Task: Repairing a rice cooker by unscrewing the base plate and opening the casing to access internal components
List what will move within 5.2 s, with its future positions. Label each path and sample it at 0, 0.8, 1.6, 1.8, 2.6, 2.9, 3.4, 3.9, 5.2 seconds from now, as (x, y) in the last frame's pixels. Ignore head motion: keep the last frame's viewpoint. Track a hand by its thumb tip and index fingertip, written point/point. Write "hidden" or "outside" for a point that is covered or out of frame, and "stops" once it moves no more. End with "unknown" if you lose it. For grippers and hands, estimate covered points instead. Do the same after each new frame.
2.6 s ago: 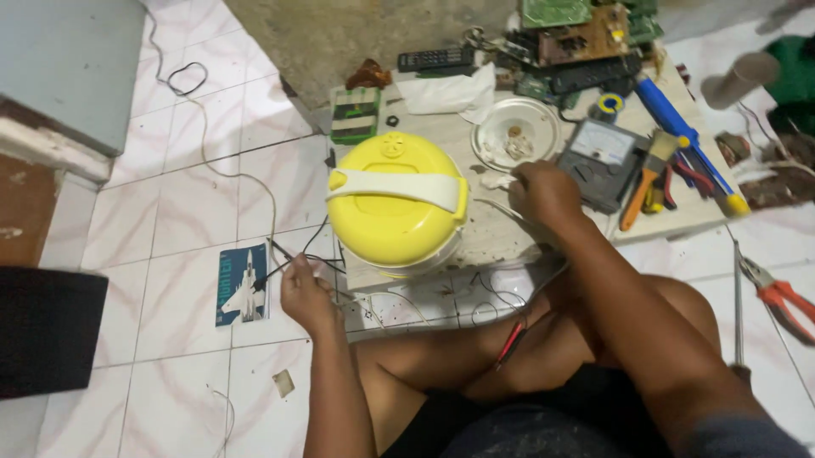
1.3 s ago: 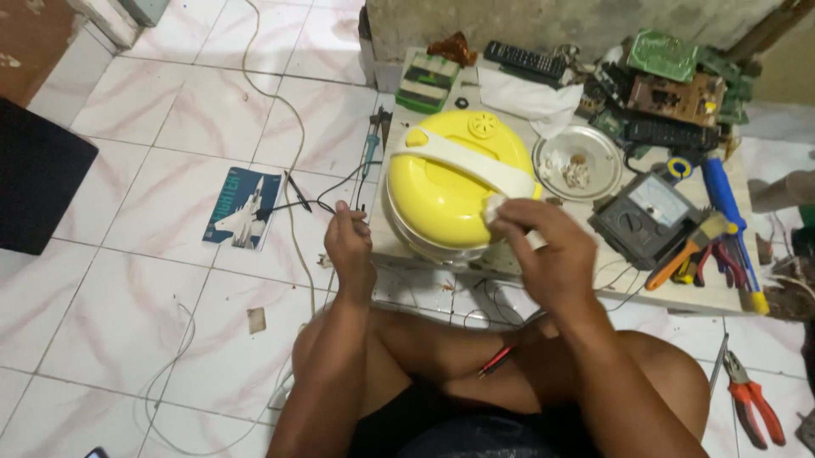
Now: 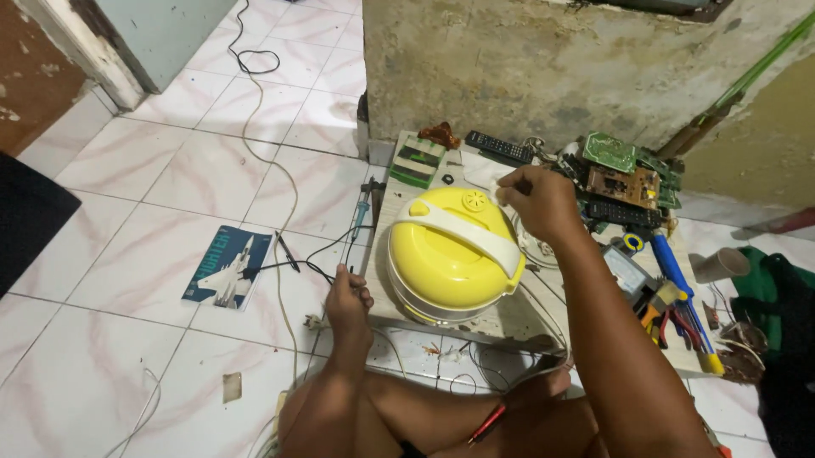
small crumpled white tissue wad: (499, 193) (466, 197) (491, 202) (491, 201) (482, 200) (475, 207) (489, 205) (506, 203) (539, 275)
left hand: (338, 268)/(358, 284) (344, 264)/(364, 281) (343, 268)/(361, 282) (343, 267)/(362, 282) (345, 266)/(362, 282) (343, 267)/(361, 283) (352, 273)/(364, 280) (374, 281)/(367, 266) (395, 246)/(395, 251)
right hand: (502, 193)/(500, 185) (472, 200)/(466, 192) (499, 207)/(494, 197) (500, 204)/(501, 192) (498, 203)/(490, 187) (486, 211)/(483, 204) (460, 214)/(458, 208) (515, 191)/(512, 192) (542, 282)/(544, 269)

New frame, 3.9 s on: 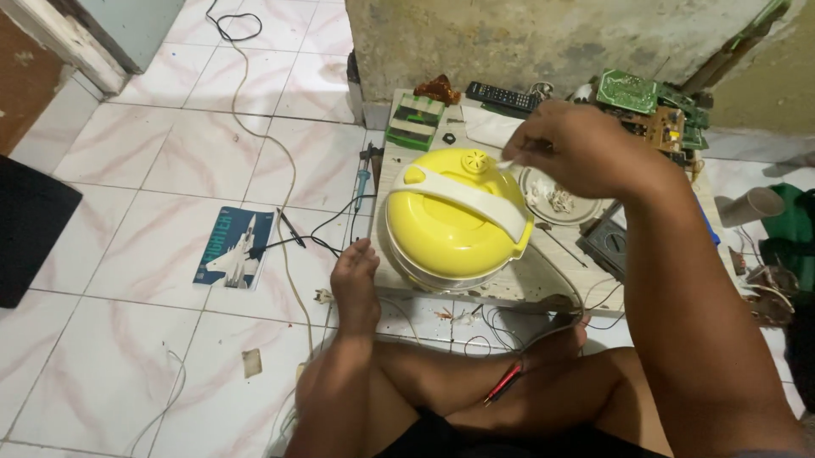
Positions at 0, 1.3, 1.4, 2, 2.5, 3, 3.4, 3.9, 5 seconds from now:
yellow and white rice cooker: (457, 220) (457, 220) (457, 220) (462, 227) (449, 221) (445, 216) (482, 195) (528, 206) (453, 220)
small crumpled white tissue wad: (506, 163) (546, 236) (553, 247) (595, 236) (580, 234) (565, 250) (548, 250) (564, 251) (475, 339)
left hand: (375, 255)/(366, 240) (389, 220)/(389, 226) (449, 204)/(444, 201) (505, 214)/(478, 191) (462, 149)/(461, 169) (478, 147)/(459, 183) (592, 120)/(542, 143) (742, 44)/(686, 33) (469, 342)/(472, 330)
right hand: (514, 148)/(512, 150) (550, 243)/(552, 230) (555, 254)/(555, 246) (594, 240)/(597, 229) (587, 249)/(589, 235) (566, 255)/(566, 245) (561, 257)/(551, 246) (576, 256)/(573, 245) (497, 345)/(489, 331)

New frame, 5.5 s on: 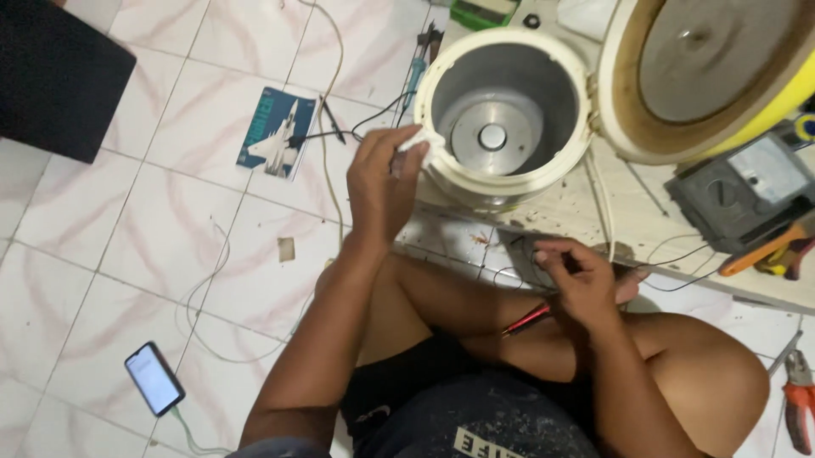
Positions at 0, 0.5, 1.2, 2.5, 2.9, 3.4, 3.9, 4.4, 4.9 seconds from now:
small crumpled white tissue wad: (423, 140) (446, 36) (448, 147) (472, 71) (472, 91) (471, 103) (475, 94) (480, 84) (485, 71)
left hand: (426, 144)/(420, 129) (448, 35)/(446, 23) (449, 154)/(439, 132) (455, 133)/(424, 90) (447, 129)/(420, 91) (443, 126)/(419, 88) (443, 137)/(420, 101) (435, 143)/(415, 111) (436, 128)/(413, 92)
right hand: (538, 253)/(539, 243) (553, 242)/(542, 247) (549, 257)/(548, 246) (476, 72)/(487, 62) (481, 98)/(482, 86) (483, 101)/(479, 94) (455, 143)/(456, 145) (494, 172)/(493, 166) (493, 64)/(499, 46)

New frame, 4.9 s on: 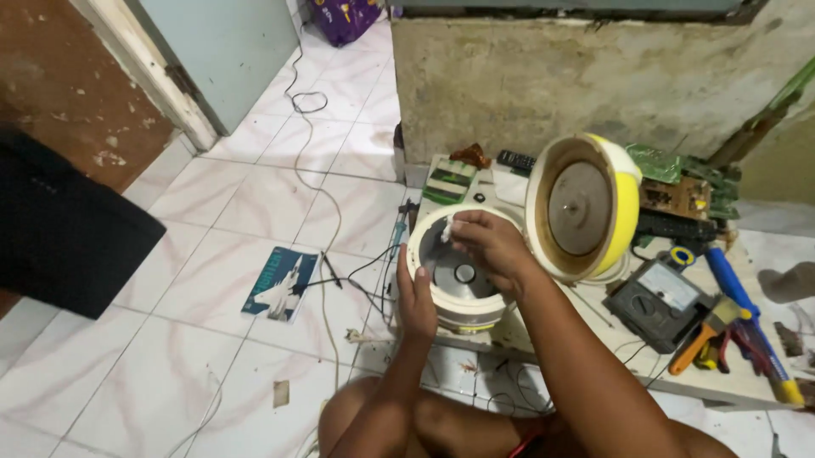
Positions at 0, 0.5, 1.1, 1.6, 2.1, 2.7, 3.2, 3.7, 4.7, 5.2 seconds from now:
small crumpled white tissue wad: (448, 230) (416, 228) (404, 253) (426, 257) (447, 223) (466, 189) (447, 293) (558, 333) (605, 424) (598, 407)
left hand: (418, 268)/(400, 245) (422, 269)/(404, 243) (422, 272)/(401, 250) (407, 298)/(393, 262) (436, 289)/(403, 259) (434, 287)/(400, 259) (423, 290)/(398, 266) (422, 293)/(397, 274) (438, 403)/(471, 415) (282, 388)/(284, 381)
right hand: (453, 226)/(456, 215) (416, 233)/(418, 224) (406, 249)/(405, 245) (435, 265)/(433, 264) (492, 204)/(496, 204) (467, 200)/(468, 197) (455, 307)/(454, 301) (575, 342)/(571, 336) (609, 422)/(615, 414) (594, 417)/(588, 393)

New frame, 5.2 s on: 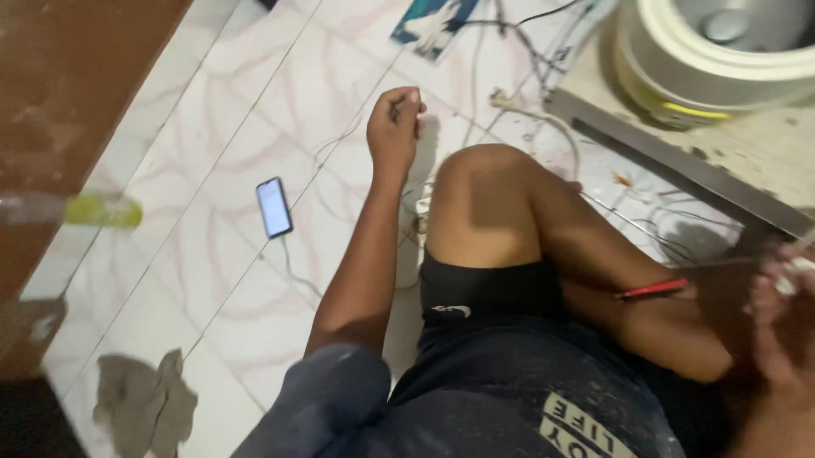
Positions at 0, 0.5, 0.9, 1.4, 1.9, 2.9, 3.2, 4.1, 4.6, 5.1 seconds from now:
small crumpled white tissue wad: (795, 274) (775, 254) (757, 237) (800, 230) outside outside outside outside outside outside
small clear plastic condensation cup: hidden hidden (408, 128) (445, 48) outside outside outside outside outside outside
left hand: (416, 105)/(420, 99) (420, 115)/(413, 126) (426, 138)/(409, 118) (464, 68)/(428, 34) outside outside outside outside outside outside
right hand: (777, 281)/(793, 254) (782, 250)/(764, 234) (758, 237)/(770, 221) (790, 235)/(810, 221) outside outside outside outside outside outside

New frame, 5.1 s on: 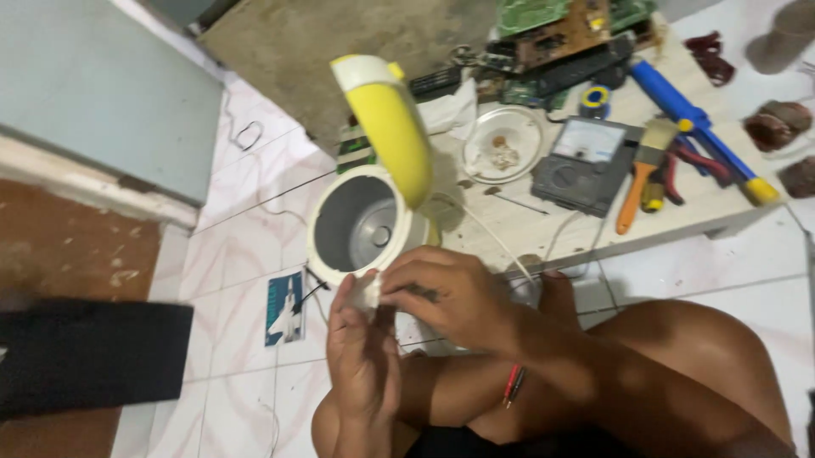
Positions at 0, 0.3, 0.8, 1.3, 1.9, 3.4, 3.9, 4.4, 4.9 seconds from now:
small crumpled white tissue wad: (372, 293) (378, 286) (325, 261) (316, 223) (342, 228) (373, 248) (367, 247) (376, 257) (374, 253)
small clear plastic condensation cup: (362, 294) (366, 290) (313, 271) (311, 231) (333, 237) (364, 258) (360, 257) (371, 265) (372, 263)
thin metal rod tool: (520, 204) (520, 204) (512, 199) (513, 209) (515, 229) (485, 249) (481, 244) (483, 249) (477, 255)
left hand: (347, 317)/(349, 280) (354, 312)/(352, 278) (282, 275)/(307, 247) (277, 235)/(296, 204) (297, 247)/(336, 218) (371, 278)/(353, 248) (365, 275)/(348, 248) (378, 280)/(368, 250) (380, 278)/(364, 250)
right hand: (382, 298)/(382, 290) (393, 289)/(383, 284) (518, 195)/(524, 197) (513, 202)/(525, 202) (454, 254)/(455, 246) (426, 262)/(433, 258) (424, 254)/(429, 250) (423, 260)/(430, 257) (414, 263)/(420, 261)

